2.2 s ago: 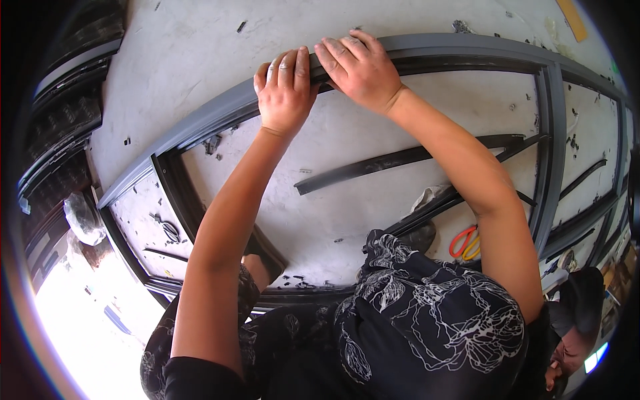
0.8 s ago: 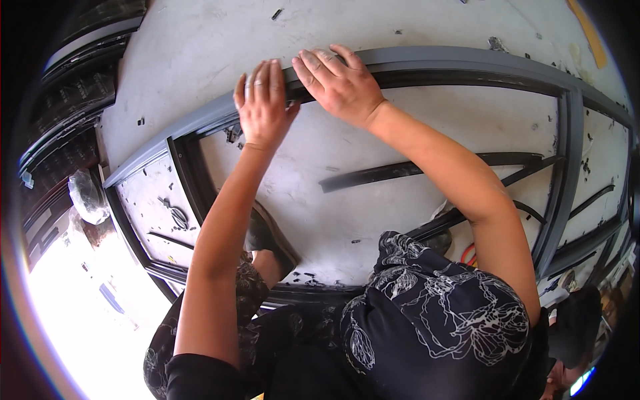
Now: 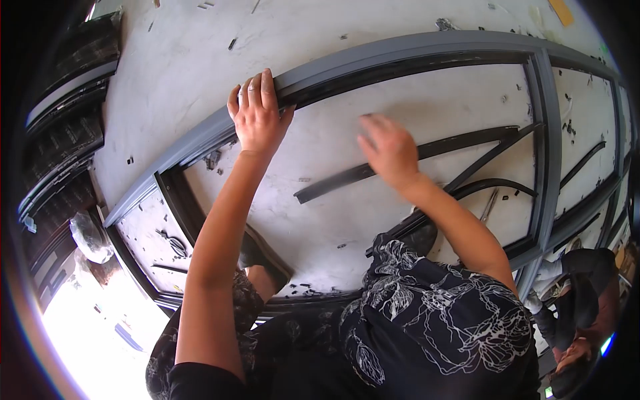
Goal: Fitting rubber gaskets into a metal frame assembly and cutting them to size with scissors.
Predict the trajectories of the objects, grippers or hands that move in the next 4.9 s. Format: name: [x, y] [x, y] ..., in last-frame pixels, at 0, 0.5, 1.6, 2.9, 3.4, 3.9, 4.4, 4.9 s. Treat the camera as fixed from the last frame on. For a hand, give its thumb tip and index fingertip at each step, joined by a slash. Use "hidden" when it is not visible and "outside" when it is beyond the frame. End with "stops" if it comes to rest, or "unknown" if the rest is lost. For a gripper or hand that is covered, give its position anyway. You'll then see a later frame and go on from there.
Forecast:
left hand: [287, 106]/[268, 69] [375, 68]/[365, 40] [382, 73]/[395, 27] [232, 135]/[213, 102] [306, 98]/[288, 67] [270, 114]/[257, 80] [174, 183]/[181, 154] [203, 194]/[205, 174]
right hand: [364, 140]/[362, 122] [396, 60]/[402, 36] [403, 170]/[407, 160] [368, 168]/[368, 155] [322, 87]/[304, 67] [326, 80]/[305, 65] [363, 141]/[360, 122] [467, 167]/[486, 157]

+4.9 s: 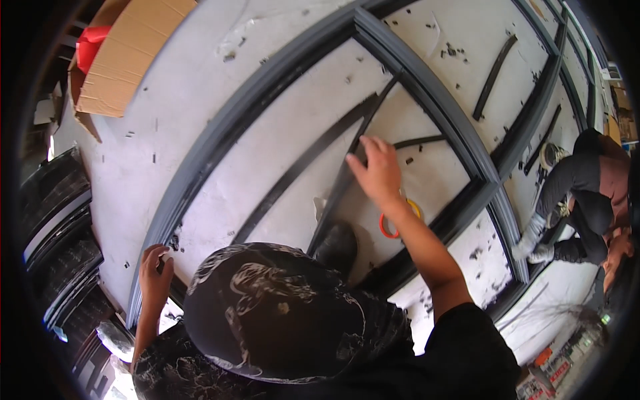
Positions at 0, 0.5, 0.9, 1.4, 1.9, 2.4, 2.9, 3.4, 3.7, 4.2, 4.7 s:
scissors with red and yellow handles: [402, 210] [402, 210] [402, 210] [402, 210] [402, 210] [402, 210] [402, 210] [402, 210] [402, 210] [402, 210] [392, 202]
flat black rubber gasket strip: [303, 162] [303, 162] [303, 162] [303, 162] [334, 119] [337, 113] [405, 52] [406, 123] [441, 148] [448, 153] [401, 102]
bunch of long black rubber gasket strips: [352, 160] [335, 135] [356, 57] [422, 111] [363, 141] [433, 280] [415, 271] [399, 264] stops
left hand: [166, 264]/[164, 252] [156, 241]/[155, 229] [358, 81]/[349, 66] [279, 113]/[271, 111] [356, 106]/[349, 106] [374, 81]/[366, 96] outside [360, 66]/[358, 88] [477, 152]/[449, 148] [452, 164]/[447, 156] [454, 160]/[447, 152]
right hand: [349, 158]/[365, 139] [329, 150]/[342, 118] [352, 69]/[358, 47] [413, 90]/[418, 81] [370, 175]/[380, 166] [427, 289]/[435, 276] [346, 204]/[349, 188] [449, 159]/[440, 154] [448, 156]/[440, 153] [427, 166]/[425, 161] [388, 214]/[401, 204]

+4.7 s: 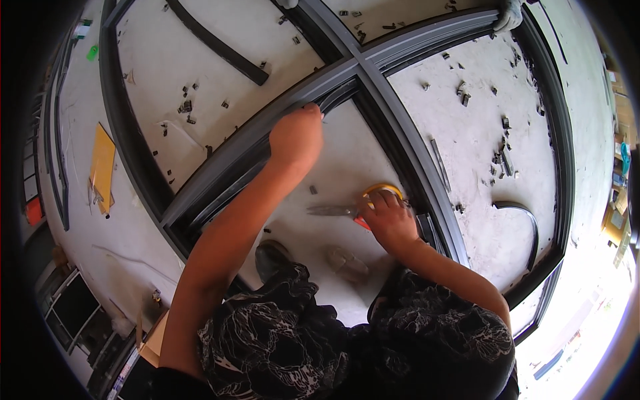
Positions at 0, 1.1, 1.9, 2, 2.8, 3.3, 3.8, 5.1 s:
scissors with red and yellow handles: [356, 211] [412, 196] [407, 219] [407, 224] [448, 246] [441, 253] [432, 269] [381, 234]
flat black rubber gasket strip: [250, 175] [342, 127] [347, 150] [348, 151] [340, 208] [347, 232] [345, 220] [269, 175]
left hand: [321, 115]/[309, 124] [360, 134]/[346, 146] [358, 157]/[351, 165] [357, 159]/[354, 169] [356, 220]/[348, 216] [354, 251]/[347, 241] [352, 242]/[343, 238] [330, 97]/[319, 65]
right hand: [369, 216]/[362, 197] [396, 212]/[401, 194] [389, 243]/[394, 221] [386, 247]/[391, 228] [440, 285]/[438, 241] [441, 291]/[436, 246] [429, 300]/[430, 269] [281, 125]/[276, 140]

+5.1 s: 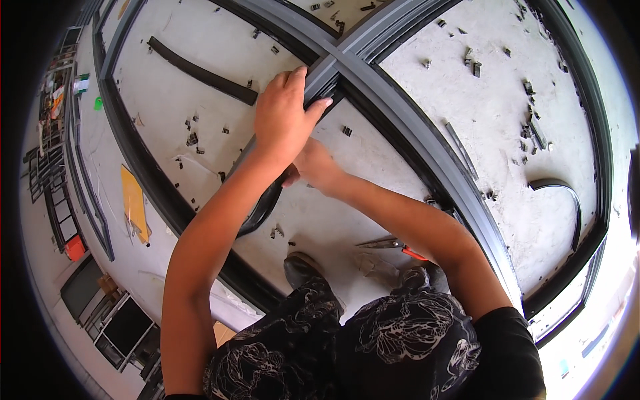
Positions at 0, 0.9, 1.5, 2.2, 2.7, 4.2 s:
flat black rubber gasket strip: [274, 195] [287, 188] [284, 191] [282, 190] [258, 256] [246, 197]
left hand: [323, 99]/[302, 69] [323, 95]/[301, 71] [322, 93]/[300, 70] [327, 90]/[305, 73] [300, 111]/[279, 85] [243, 233]/[236, 227]
right hand: [281, 140]/[282, 153] [278, 154]/[290, 152] [283, 156]/[283, 156] [282, 134]/[281, 134] [279, 143]/[288, 145] [309, 135]/[269, 112]

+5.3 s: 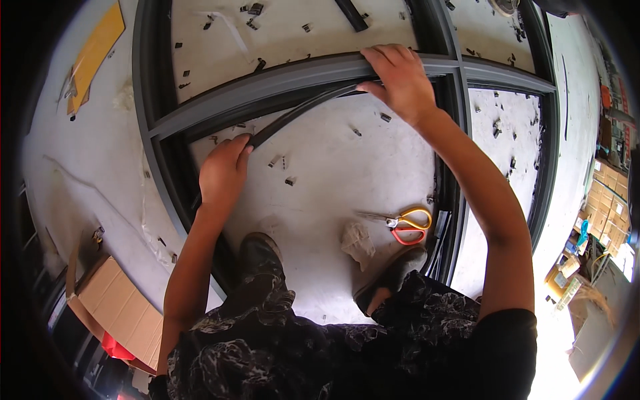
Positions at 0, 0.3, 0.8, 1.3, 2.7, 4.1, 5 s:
flat black rubber gasket strip: [298, 110] [300, 111] [286, 101] [295, 93] [284, 99] [273, 100] [273, 104]
left hand: [245, 149]/[242, 138] [244, 158]/[246, 144] [240, 140]/[238, 128] [237, 135]/[232, 124] [237, 131]/[233, 120] [242, 118]/[239, 108] [239, 126]/[233, 118]
right hand: [362, 84]/[365, 52] [381, 80]/[383, 50] [377, 81]/[381, 54] [356, 82]/[370, 54] [360, 80]/[348, 53] [297, 88]/[302, 58] [343, 90]/[335, 54]

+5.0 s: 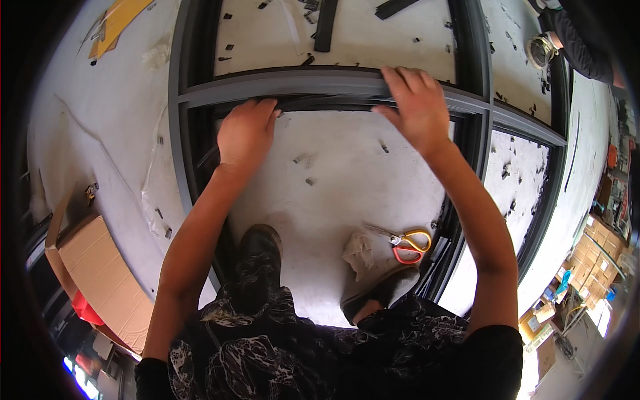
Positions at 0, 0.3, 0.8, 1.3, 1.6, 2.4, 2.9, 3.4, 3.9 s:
scissors with red and yellow handles: [401, 241] [401, 241] [401, 241] [401, 241] [401, 241] [404, 240] [400, 246] [273, 235] [273, 229]
flat black rubber gasket strip: [315, 102] [293, 104] [291, 105] [281, 105] [273, 105] [271, 103] [293, 102] stops
left hand: [275, 114]/[271, 105] [252, 120]/[245, 113] [257, 118]/[246, 124] [254, 125]/[251, 118] [234, 128]/[249, 134] [203, 122]/[204, 112] [207, 135]/[210, 120] [219, 126]/[210, 119] [231, 163]/[222, 156]
right hand: [383, 106]/[386, 72] [334, 103]/[335, 71] [333, 102]/[334, 70] [311, 101]/[323, 67] [313, 99]/[323, 67] [417, 243]/[415, 231] [412, 256]/[412, 236] [261, 252]/[269, 229] [264, 242]/[266, 228]

